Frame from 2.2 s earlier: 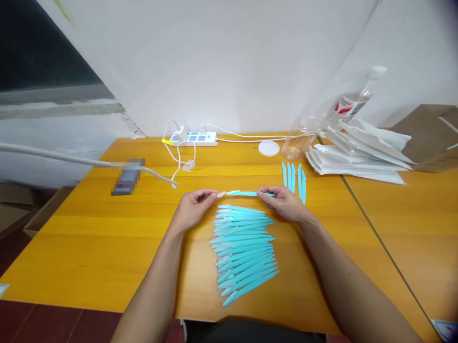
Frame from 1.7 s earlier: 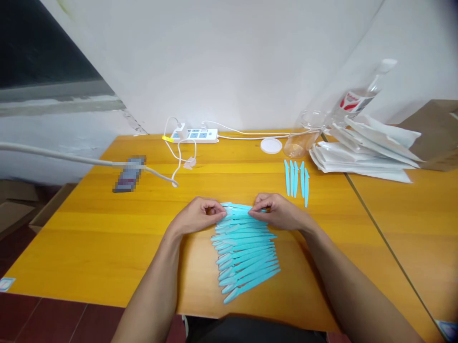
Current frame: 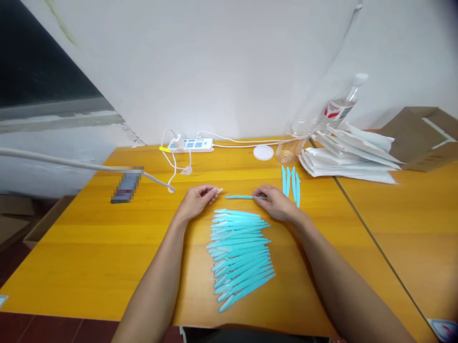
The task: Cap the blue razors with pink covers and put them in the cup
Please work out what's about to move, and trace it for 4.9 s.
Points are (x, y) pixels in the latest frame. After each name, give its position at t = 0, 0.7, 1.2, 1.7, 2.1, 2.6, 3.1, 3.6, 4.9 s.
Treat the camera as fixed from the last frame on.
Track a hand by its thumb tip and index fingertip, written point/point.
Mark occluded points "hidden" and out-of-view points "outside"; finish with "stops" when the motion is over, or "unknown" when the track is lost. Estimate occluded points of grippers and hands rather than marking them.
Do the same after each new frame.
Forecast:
blue razor: (248, 197) (243, 199) (240, 213) (239, 212) hidden hidden hidden hidden hidden
blue razor: (284, 181) (284, 181) (284, 181) (284, 179) (263, 185) (258, 191) (241, 195) (239, 198) hidden
blue razor: (288, 182) (288, 182) (288, 182) (288, 182) (288, 182) (288, 182) (288, 182) (288, 182) (263, 186)
translucent pink razor cover: (220, 191) (218, 197) (223, 211) hidden hidden hidden hidden hidden hidden
translucent pink razor cover: hidden hidden hidden hidden (187, 172) (206, 185) (215, 192) (222, 197) hidden
left hand: (220, 190)/(220, 194) (217, 197)/(219, 199) (224, 214)/(221, 220) (189, 185)/(190, 184) (184, 177)/(184, 173) (205, 186)/(205, 189) (212, 193)/(213, 192) (222, 199)/(224, 198) (181, 179)/(181, 175)
right hand: (255, 197)/(253, 199) (251, 199)/(251, 203) (244, 215)/(244, 219) (280, 186)/(287, 186) (269, 190)/(269, 190) (264, 194)/(263, 194) (251, 197)/(251, 199) (248, 199)/(250, 203) (270, 189)/(268, 192)

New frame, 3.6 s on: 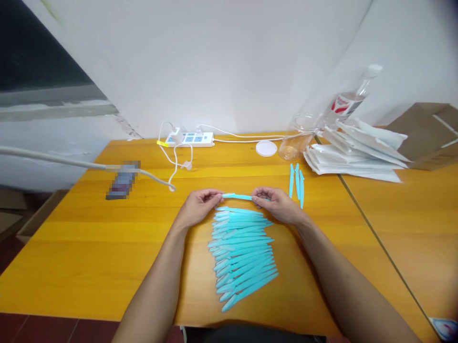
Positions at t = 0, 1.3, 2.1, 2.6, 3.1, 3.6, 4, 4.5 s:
blue razor: (292, 180) (266, 184) (254, 193) (252, 194) (249, 197) (244, 197) (243, 200) (241, 203)
translucent pink razor cover: hidden hidden (183, 180) (194, 193) (205, 192) (219, 194) (223, 199) (225, 202)
left hand: (223, 197)/(225, 196) (180, 175)/(180, 171) (183, 187)/(181, 185) (194, 196)/(192, 195) (210, 198)/(207, 196) (216, 193)/(217, 187) (223, 199)/(224, 205) (224, 202)/(224, 209)
right hand: (251, 198)/(252, 201) (272, 187)/(270, 190) (258, 198)/(259, 197) (261, 196)/(258, 198) (255, 198)/(254, 201) (250, 199)/(250, 199) (250, 202)/(251, 202) (249, 204)/(250, 205)

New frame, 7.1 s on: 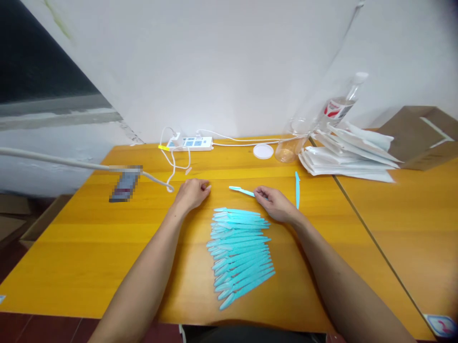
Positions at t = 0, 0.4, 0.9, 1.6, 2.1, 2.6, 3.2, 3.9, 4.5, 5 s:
blue razor: (247, 192) (247, 193) (244, 197) (239, 211) hidden hidden hidden hidden hidden hidden
blue razor: (298, 190) (298, 190) (298, 190) (298, 190) (288, 187) (246, 195) (240, 198) (243, 200) stops
translucent pink razor cover: (209, 187) (212, 191) (222, 196) (220, 209) hidden hidden hidden hidden hidden hidden
translucent pink razor cover: (188, 171) (188, 171) (188, 171) (188, 171) (188, 170) (205, 183) (217, 194) (222, 199) (222, 198) (230, 199)
left hand: (211, 189)/(208, 191) (212, 185)/(209, 186) (219, 194)/(215, 195) (215, 209)/(211, 214) (189, 173)/(185, 172) (207, 182)/(205, 177) (215, 195)/(215, 191) (220, 198)/(218, 204) (221, 197)/(220, 202) (229, 197)/(228, 202)
right hand: (254, 194)/(254, 199) (253, 194)/(254, 200) (252, 196)/(253, 204) (248, 211)/(251, 217) (292, 196)/(293, 198) (255, 199)/(254, 199) (250, 201)/(249, 202) (251, 200)/(251, 201) (254, 197)/(253, 199) (250, 197)/(249, 199)

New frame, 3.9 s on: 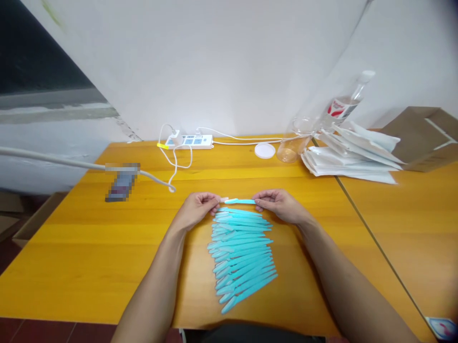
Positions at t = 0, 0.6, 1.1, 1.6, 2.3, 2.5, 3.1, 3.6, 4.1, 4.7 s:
blue razor: (246, 201) (249, 199) (249, 199) (240, 211) (240, 211) (241, 213) (267, 172) (289, 175) (283, 179) (283, 179)
clear plastic cup: (294, 141) (294, 141) (294, 141) (294, 141) (281, 169) (270, 186) (275, 186) stops
left hand: (222, 199)/(220, 205) (223, 198)/(222, 202) (232, 198)/(229, 202) (198, 202)/(196, 207) (212, 225)/(215, 218) (222, 222)/(227, 213) (237, 161)/(240, 153) (281, 166)/(286, 169) (220, 199)/(220, 196) (204, 188)/(203, 186)
right hand: (254, 201)/(253, 202) (257, 198)/(256, 200) (253, 198)/(252, 200) (283, 189)/(283, 183) (288, 157)/(293, 164) (279, 190)/(278, 195) (278, 187)/(293, 147) (276, 174)/(269, 155) (278, 168)/(273, 161) (275, 179)/(280, 149)

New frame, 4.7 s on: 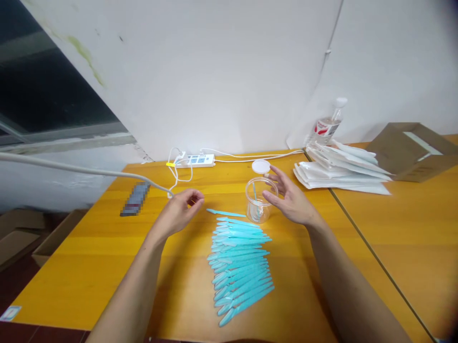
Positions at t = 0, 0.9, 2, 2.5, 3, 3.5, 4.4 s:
blue razor: (226, 213) (249, 191) hidden hidden hidden hidden hidden
blue razor: hidden hidden (233, 182) (243, 160) (256, 190) hidden hidden
blue razor: hidden hidden (240, 223) (240, 223) (240, 223) (240, 222) (256, 190)
left hand: (204, 202)/(204, 200) (249, 184)/(250, 187) (215, 171)/(216, 163) (224, 143)/(228, 136) (231, 183)/(233, 182) (224, 223)/(222, 227) (226, 202)/(225, 205)
right hand: (263, 192)/(268, 167) (254, 212)/(266, 188) (252, 210)/(265, 188) (252, 204)/(266, 189) (249, 208)/(265, 187) stops

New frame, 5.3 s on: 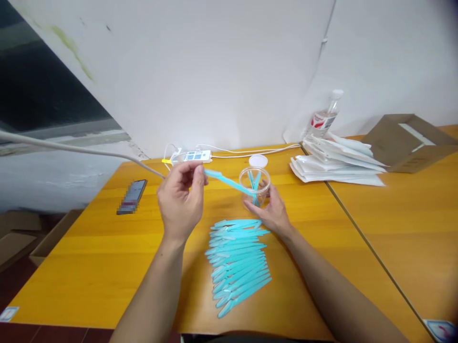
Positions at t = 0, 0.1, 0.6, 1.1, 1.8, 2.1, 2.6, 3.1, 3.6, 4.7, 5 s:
blue razor: (229, 182) (231, 167) (253, 184) hidden hidden hidden hidden hidden hidden hidden hidden
blue razor: hidden hidden (241, 222) (237, 222) (250, 184) hidden hidden hidden hidden hidden hidden
blue razor: hidden hidden hidden hidden (235, 219) (236, 218) (222, 187) hidden hidden hidden hidden
blue razor: hidden hidden hidden hidden hidden hidden (240, 219) (240, 219) (240, 219) (240, 217) (221, 206)
left hand: (199, 169)/(200, 165) (208, 154)/(209, 149) (240, 176)/(236, 179) (221, 224)/(219, 227) (248, 175)/(255, 170) (225, 214)/(224, 216) (198, 183)/(195, 177) (233, 198)/(235, 198) (230, 230)/(234, 226) (222, 215)/(224, 214) (207, 201)/(207, 198)

